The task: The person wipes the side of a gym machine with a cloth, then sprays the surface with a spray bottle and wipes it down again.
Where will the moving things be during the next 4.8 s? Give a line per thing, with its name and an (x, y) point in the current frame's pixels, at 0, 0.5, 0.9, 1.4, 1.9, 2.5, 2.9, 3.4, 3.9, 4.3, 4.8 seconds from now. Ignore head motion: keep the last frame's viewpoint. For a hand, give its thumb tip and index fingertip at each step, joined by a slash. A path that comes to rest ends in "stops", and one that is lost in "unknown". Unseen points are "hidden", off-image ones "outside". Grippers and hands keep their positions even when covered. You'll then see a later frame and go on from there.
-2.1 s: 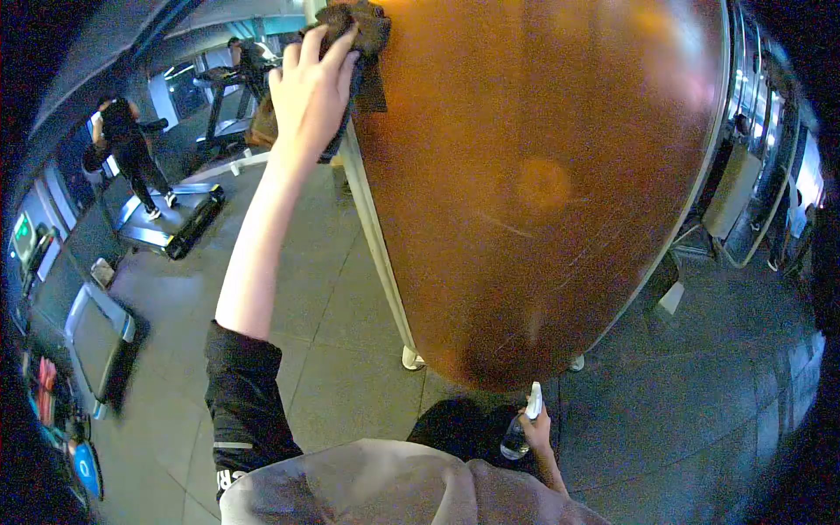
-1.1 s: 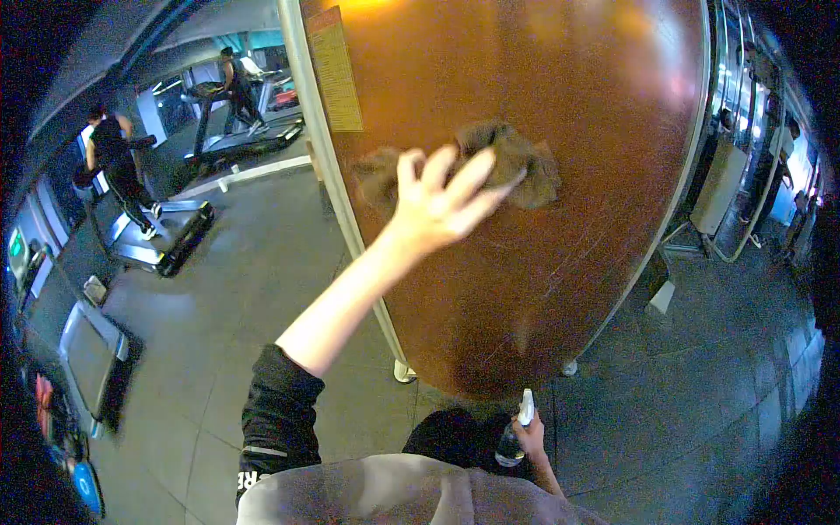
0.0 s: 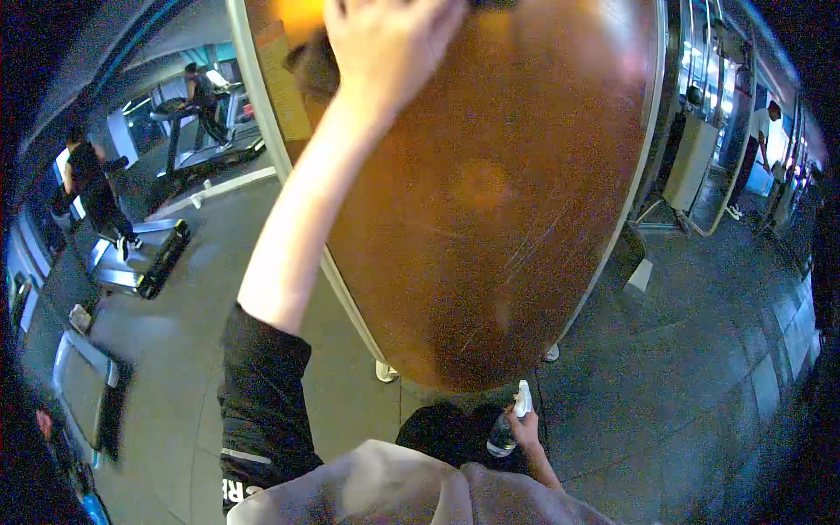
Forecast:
dark brown cloth: (374, 24) (446, 162) (320, 17) (441, 175) (305, 22) (388, 81) (323, 48) (377, 77) (435, 143) (329, 6) (311, 118)
clear spray bottle with white nozzle: (508, 425) (507, 424) (506, 423) (508, 422) (514, 420) (509, 422) (511, 421) (510, 424) (509, 422) (507, 425) (504, 270)
left hand: (456, 10)/outside (494, 174)/(520, 163) outside (473, 198)/(509, 189) outside (415, 87)/(434, 63) outside (400, 82)/(421, 54) (466, 142)/(488, 123) outside (307, 107)/(292, 86)
right hand: (506, 413)/(515, 398) (503, 408)/(515, 394) (505, 406)/(515, 393) (506, 402)/(515, 392) (514, 403)/(521, 392) (510, 403)/(516, 395) (512, 403)/(519, 394) (512, 410)/(519, 395) (510, 406)/(519, 394) (503, 407)/(511, 399) (494, 241)/(502, 195)

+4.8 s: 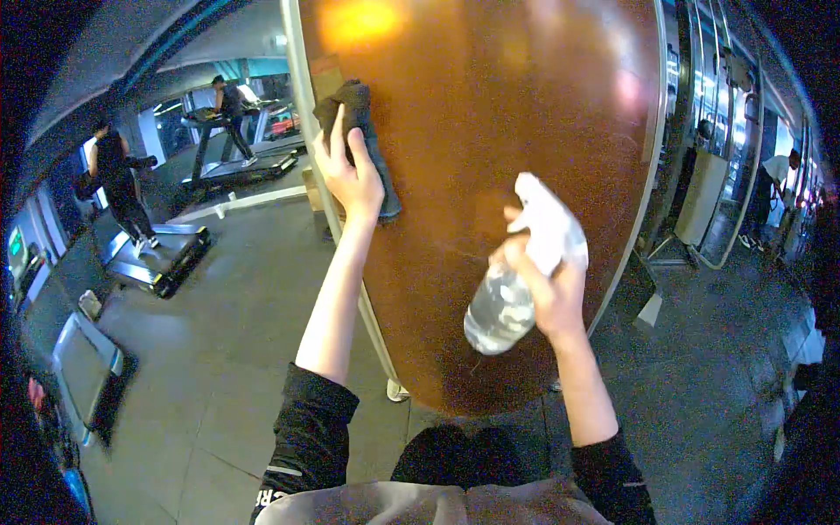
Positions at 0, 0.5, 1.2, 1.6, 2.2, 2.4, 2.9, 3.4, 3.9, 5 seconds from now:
dark brown cloth: (357, 138) (373, 141) (431, 120) (477, 38) (522, 158) outside (569, 162) (588, 36) (600, 191) (449, 134)
clear spray bottle with white nozzle: (518, 276) (509, 218) (572, 231) (525, 397) (513, 447) (520, 448) (509, 447) (526, 449) (516, 454) (531, 452)
left hand: (354, 128)/(342, 107) (381, 137)/(364, 112) (461, 121)/(452, 88) (531, 29)/outside (558, 165)/(578, 145) outside (632, 181)/(626, 170) (650, 51)/(646, 46) (638, 214)/(636, 202) (462, 141)/(482, 120)
right hand: (510, 249)/(518, 212) (500, 169)/(500, 165) (583, 185)/(585, 170) (516, 385)/(530, 363) (506, 433)/(518, 428) (516, 434)/(527, 424) (496, 435)/(510, 430) (521, 436)/(533, 425) (510, 440)/(523, 433) (534, 434)/(543, 425)

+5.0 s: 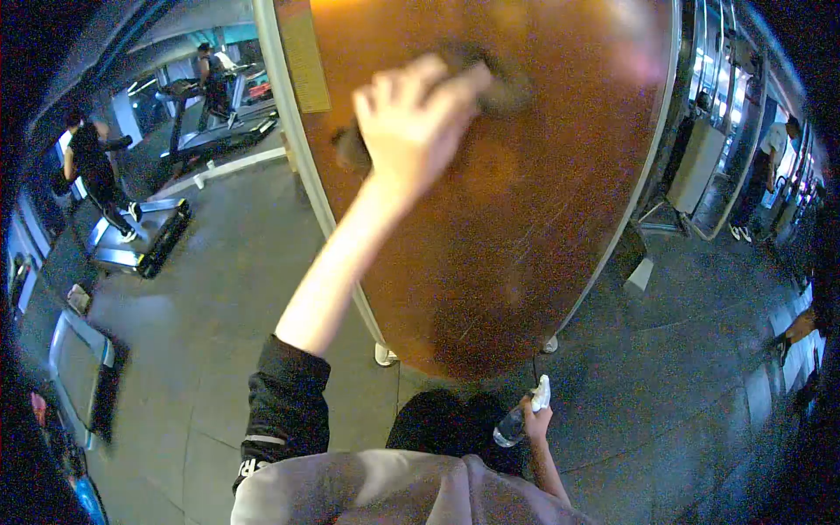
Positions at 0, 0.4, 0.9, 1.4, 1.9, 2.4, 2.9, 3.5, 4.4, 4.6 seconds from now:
dark brown cloth: (440, 98) (454, 264) (418, 190) (441, 337) (361, 442) (367, 405) (377, 424) (407, 417) (415, 421) (411, 411)
clear spray bottle with white nozzle: (520, 416) (515, 413) (522, 414) (525, 409) (522, 412) (481, 310) (491, 311) (547, 315) (561, 333) (541, 350)
left hand: (454, 106)/(477, 85) (471, 268)/(483, 261) (434, 208)/(444, 189) (455, 348)/(473, 340) (346, 425)/(344, 418) (335, 391)/(357, 379) (352, 405)/(377, 395) (398, 400)/(406, 391) (426, 415)/(416, 395) (375, 391)/(411, 376)
right hand: (522, 399)/(531, 389) (518, 394)/(529, 384) (526, 397)/(536, 385) (530, 393)/(537, 382) (520, 399)/(529, 382) (480, 295)/(482, 274) (490, 289)/(495, 268) (558, 297)/(564, 274) (575, 317)/(589, 288) (545, 334)/(556, 306)

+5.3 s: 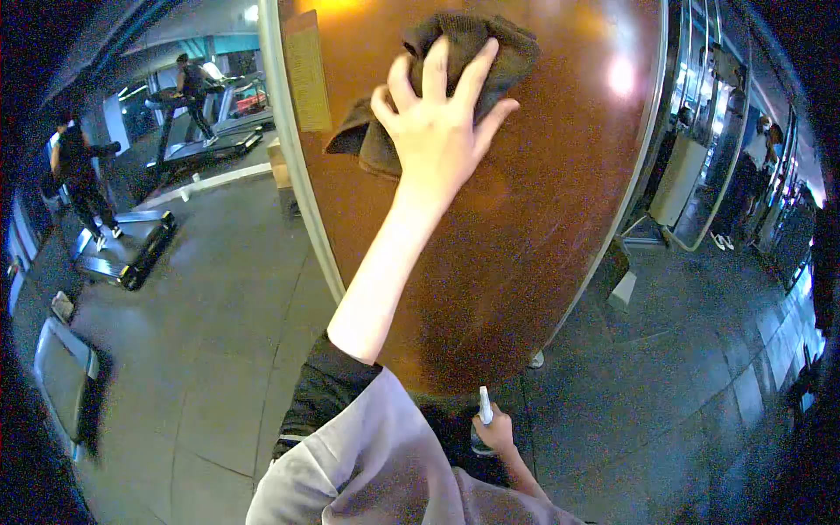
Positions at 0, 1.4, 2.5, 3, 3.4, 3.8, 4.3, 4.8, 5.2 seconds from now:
dark brown cloth: (440, 89) (482, 204) (464, 193) (425, 350) (411, 134) (380, 209) (319, 134) (360, 272) (338, 124)
clear spray bottle with white nozzle: (483, 425) (492, 426) (494, 426) stops
left hand: (499, 101)/(490, 52) (523, 232)/(543, 223) (506, 225)/(527, 214) (438, 372)/(446, 368) (444, 136)/(445, 104) (393, 206)/(372, 186) (336, 122)/(314, 102) (369, 262)/(355, 244) (357, 109)/(342, 83)
right hand: (473, 420)/(485, 407) (487, 415)/(494, 403) (490, 412)/(498, 399) (502, 411)/(506, 399) stops

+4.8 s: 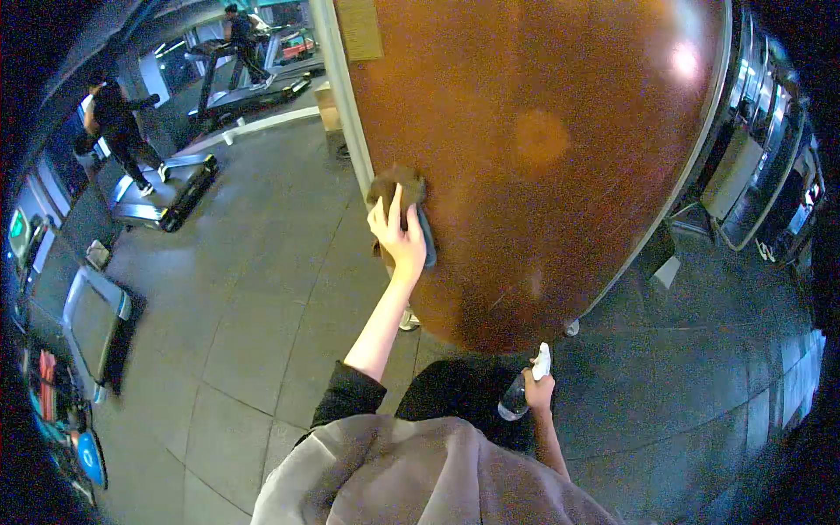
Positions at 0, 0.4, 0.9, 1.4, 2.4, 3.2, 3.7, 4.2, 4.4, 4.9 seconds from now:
dark brown cloth: (400, 210) (383, 57) (382, 152) (410, 240) (379, 103) (410, 123) (452, 156) (454, 170) (448, 145) (464, 150)
left hand: (411, 202)/(398, 182) (404, 43)/(387, 18) (393, 143)/(379, 121) (417, 237)/(405, 219) (392, 98)/(381, 75) (423, 117)/(412, 90) (470, 170)/(472, 141) (472, 176)/(474, 151) (465, 153)/(462, 124) (484, 162)/(489, 132)

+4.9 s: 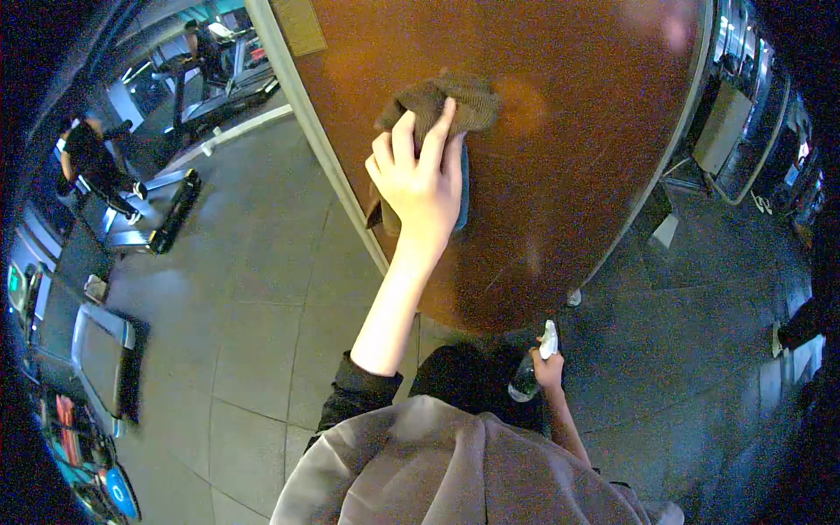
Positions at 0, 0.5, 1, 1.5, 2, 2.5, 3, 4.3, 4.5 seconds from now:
dark brown cloth: (430, 134) (427, 141) (473, 196) (480, 244) (376, 127) outside (466, 103) (621, 145) (590, 200)
clear spray bottle with white nozzle: (532, 367) (532, 369) (532, 370) (532, 370) (530, 370) (529, 361) (542, 351) (529, 372) (530, 374)
left hand: (455, 144)/(455, 112) (450, 149)/(448, 118) (486, 200)/(497, 175) (488, 255)/(502, 236) (392, 124)/(389, 100) outside (482, 124)/(510, 118) (659, 163)/(654, 147) (618, 215)/(619, 197)

